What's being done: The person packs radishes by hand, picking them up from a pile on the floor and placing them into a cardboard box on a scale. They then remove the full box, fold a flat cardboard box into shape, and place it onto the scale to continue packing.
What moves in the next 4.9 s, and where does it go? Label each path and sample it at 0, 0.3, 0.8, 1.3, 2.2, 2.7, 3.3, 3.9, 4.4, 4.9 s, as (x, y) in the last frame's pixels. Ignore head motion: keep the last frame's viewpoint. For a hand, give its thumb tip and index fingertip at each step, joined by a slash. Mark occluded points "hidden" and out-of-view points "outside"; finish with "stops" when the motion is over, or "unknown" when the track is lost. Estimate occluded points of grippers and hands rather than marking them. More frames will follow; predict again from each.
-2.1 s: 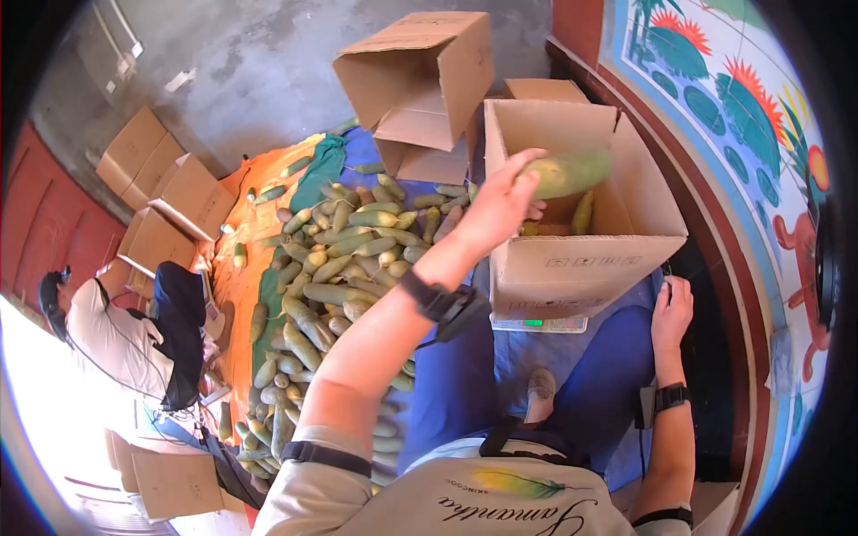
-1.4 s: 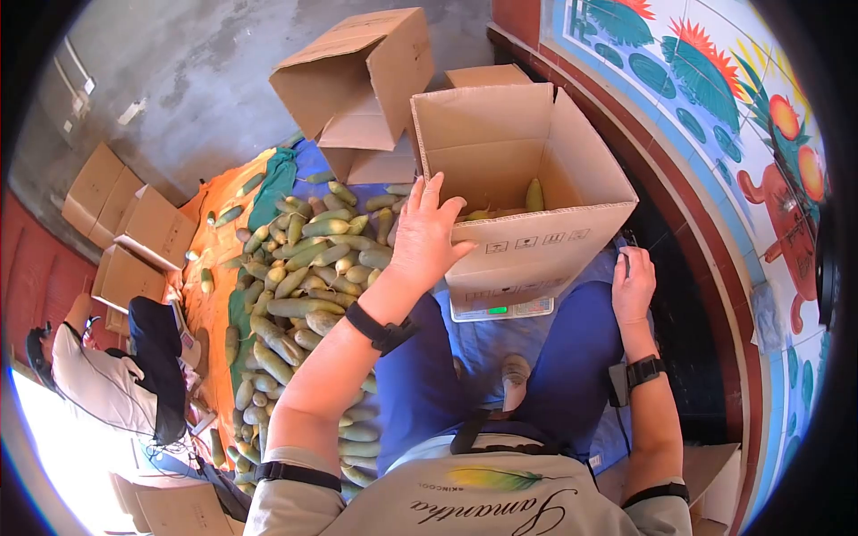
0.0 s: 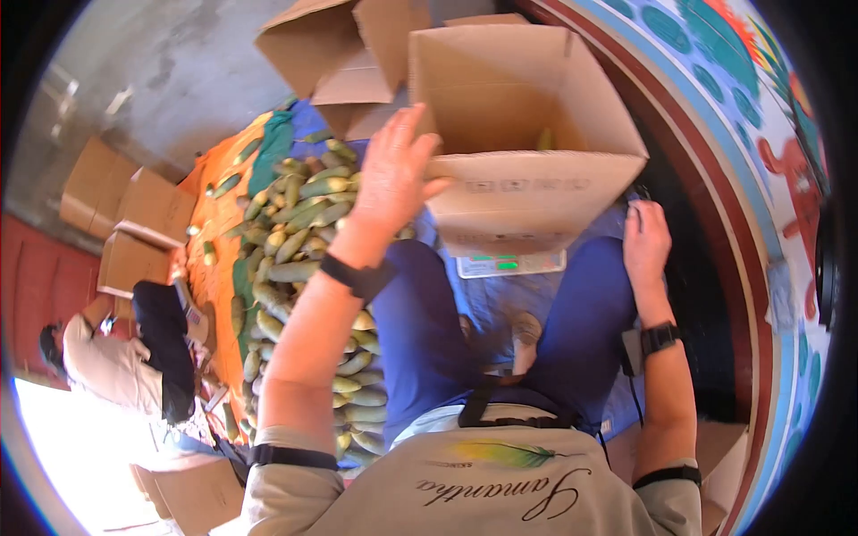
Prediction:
large green radish with yellow end: hidden hidden (325, 311) (325, 311) (325, 311) (325, 311) (350, 328) (354, 358) (320, 319) (393, 350)
left hand: (440, 181)/(433, 143) (418, 214)/(397, 162) (363, 319)/(352, 311) (358, 356)/(351, 352) (326, 312)/(310, 298) (311, 314)/(301, 295) (335, 353)/(315, 329) (349, 364)/(352, 379) (298, 351)/(315, 358) (329, 369)/(365, 346)
right hand: (635, 211)/(636, 206) (631, 213)/(632, 206) (621, 206)/(622, 198) (618, 207)/(619, 199) (626, 208)/(626, 201) (622, 206)/(623, 199) (620, 206)/(619, 201) (624, 209)/(624, 204) (620, 208)/(619, 203) (500, 325)/(460, 295)

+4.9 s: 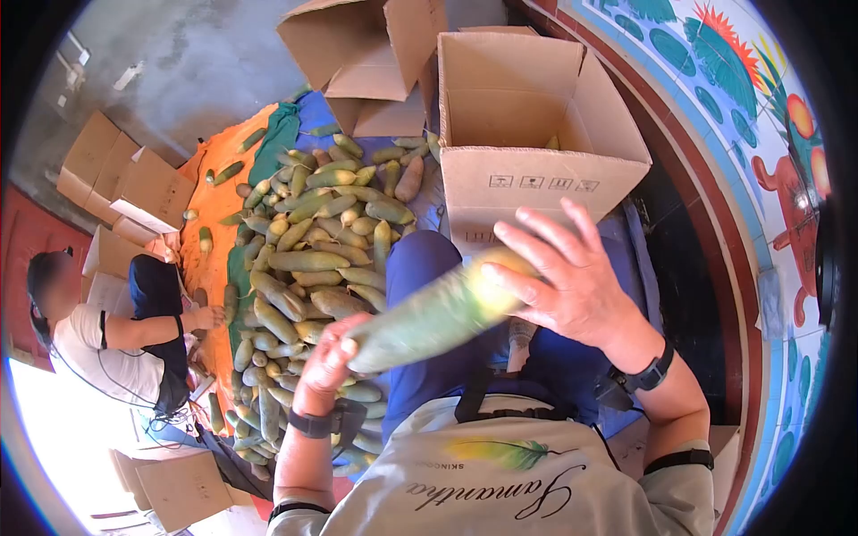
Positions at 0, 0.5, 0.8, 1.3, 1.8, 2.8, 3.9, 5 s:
large green radish with yellow end: (440, 314) (540, 165) (583, 119) (560, 136) hidden hidden hidden hidden
left hand: (350, 346)/(381, 328) (356, 292)/(380, 287) (342, 318)/(353, 320) (351, 338)/(357, 341) (351, 336)/(355, 336) (357, 342)/(362, 344) (363, 350)/(367, 348) (364, 352)/(368, 352)
right hand: (525, 303)/(499, 266) (622, 198)/(639, 136) (632, 133)/(627, 88) (596, 122)/(591, 107) (633, 142)/(635, 133) (615, 238)/(617, 230) stops

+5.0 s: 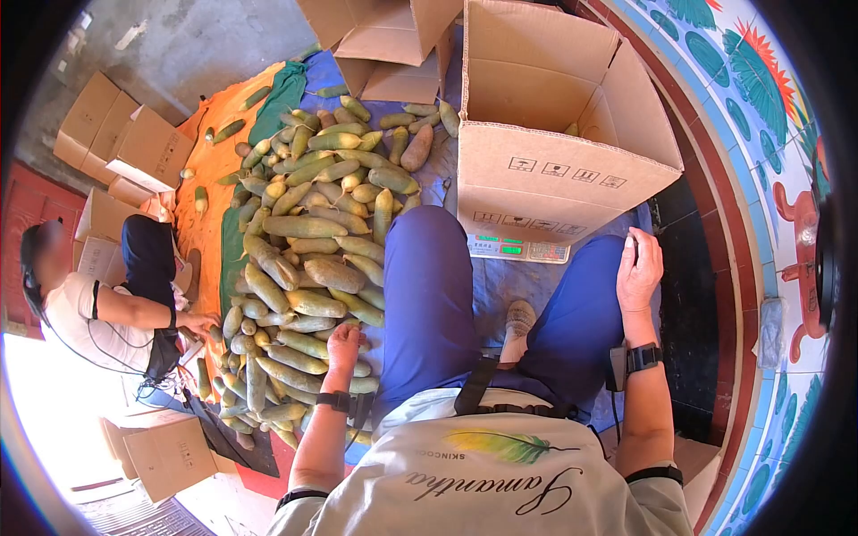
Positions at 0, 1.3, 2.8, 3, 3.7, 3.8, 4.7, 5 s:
long green radish with thin root: (358, 308) (358, 308) (358, 308) (354, 298) (419, 213) (488, 255) (249, 217) (302, 225)
left hand: (356, 328)/(360, 327) (341, 295)/(338, 292) (377, 307)/(366, 306) (370, 307)/(361, 311) (346, 294)/(359, 312) (388, 309)/(396, 326) (260, 253)/(281, 249) (322, 264)/(332, 260)
right hand: (631, 240)/(633, 230) (628, 235)/(629, 225) (618, 232)/(619, 224) (621, 238)/(623, 231) (600, 250)/(608, 226) (593, 262)/(611, 221) (593, 276)/(593, 258) (610, 284)/(610, 269)

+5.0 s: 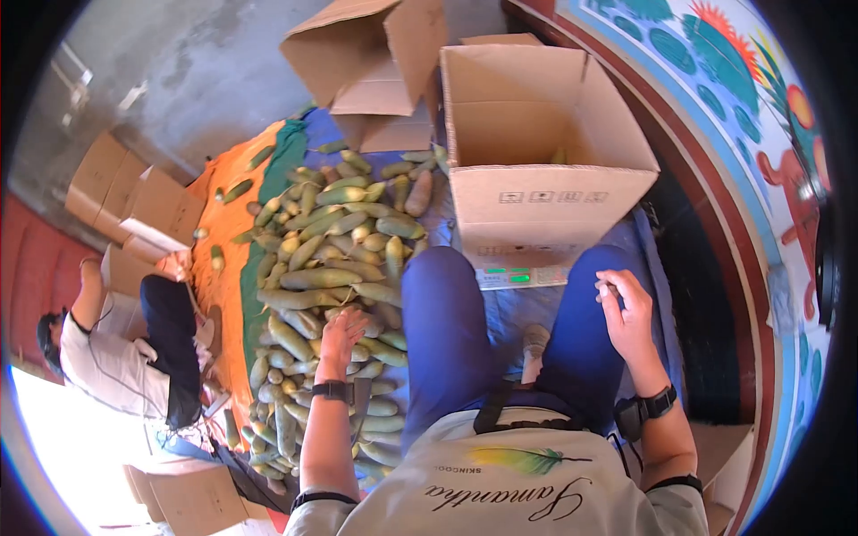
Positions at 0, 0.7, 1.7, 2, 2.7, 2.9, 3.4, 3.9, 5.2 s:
left hand: (343, 310)/(352, 306) (439, 259)/(432, 229) (448, 253)/(438, 216) (452, 250)/(442, 214) (491, 250)/(462, 213) (491, 257)/(461, 217) (498, 262)/(468, 219) (499, 255)/(473, 216) (462, 252)/(443, 212)
right hand: (606, 290)/(603, 276) (662, 321)/(664, 311) (687, 427)/(690, 426) (692, 433)/(695, 433) unknown

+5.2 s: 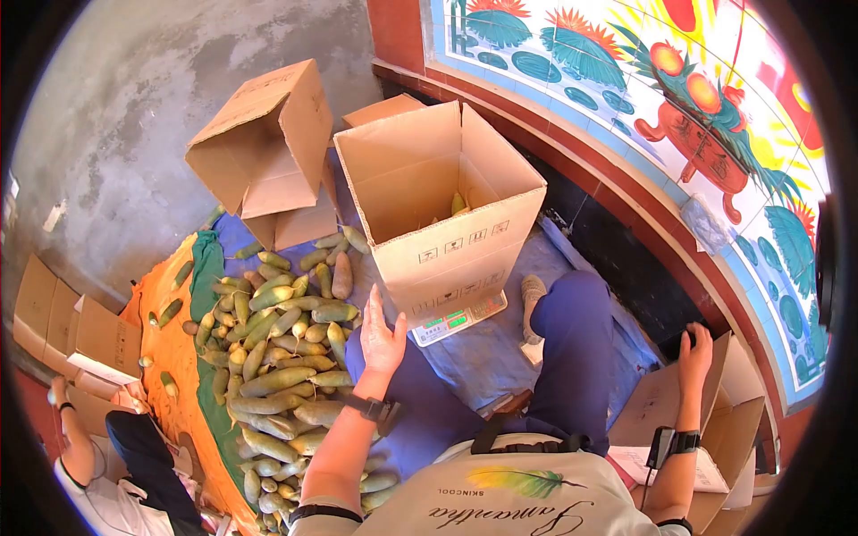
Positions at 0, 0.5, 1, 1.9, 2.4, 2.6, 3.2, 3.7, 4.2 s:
left hand: (400, 316)/(373, 287) (402, 319)/(375, 289) (354, 384)/(330, 364) unknown
right hand: (687, 337)/(691, 328) (570, 200)/(568, 190) (594, 229)/(590, 218) (576, 477)/(576, 469) (562, 490)/(559, 485) (567, 493)/(563, 489) (606, 494)/(601, 494) (607, 450)/(601, 455) (582, 424)/(585, 432)

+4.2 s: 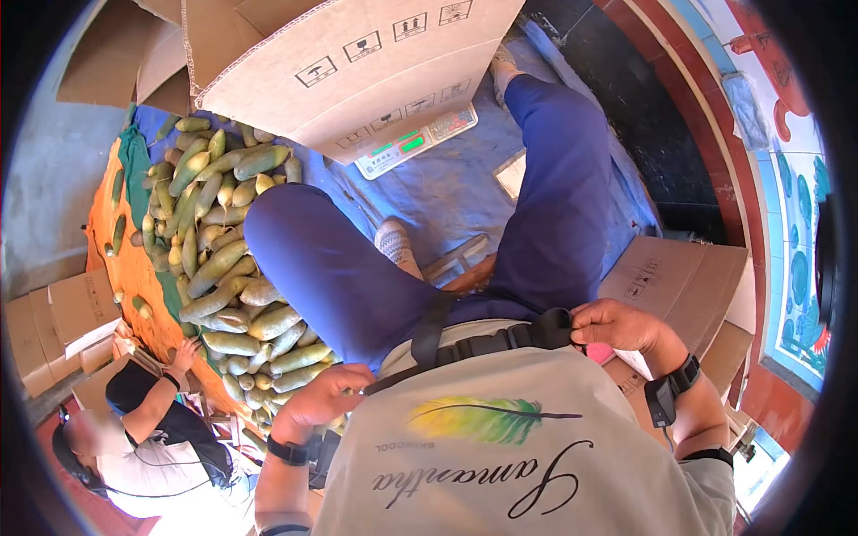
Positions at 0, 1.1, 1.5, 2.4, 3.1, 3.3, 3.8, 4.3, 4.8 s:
left hand: (369, 402)/(376, 399) (439, 382)/(423, 368) (446, 366)/(431, 352) (544, 334)/(523, 313) (525, 354)/(527, 311) (523, 358)/(525, 316) (432, 300)/(428, 288) (266, 275)/(275, 272) (253, 256)/(278, 272)
right hand: (574, 340)/(577, 348) (567, 315)/(570, 329) (565, 312)/(565, 324) (561, 316)/(559, 329) (564, 324)/(564, 334) (563, 330)/(564, 340) (569, 304)/(570, 312) (677, 161)/(670, 176) (644, 258)/(642, 260)

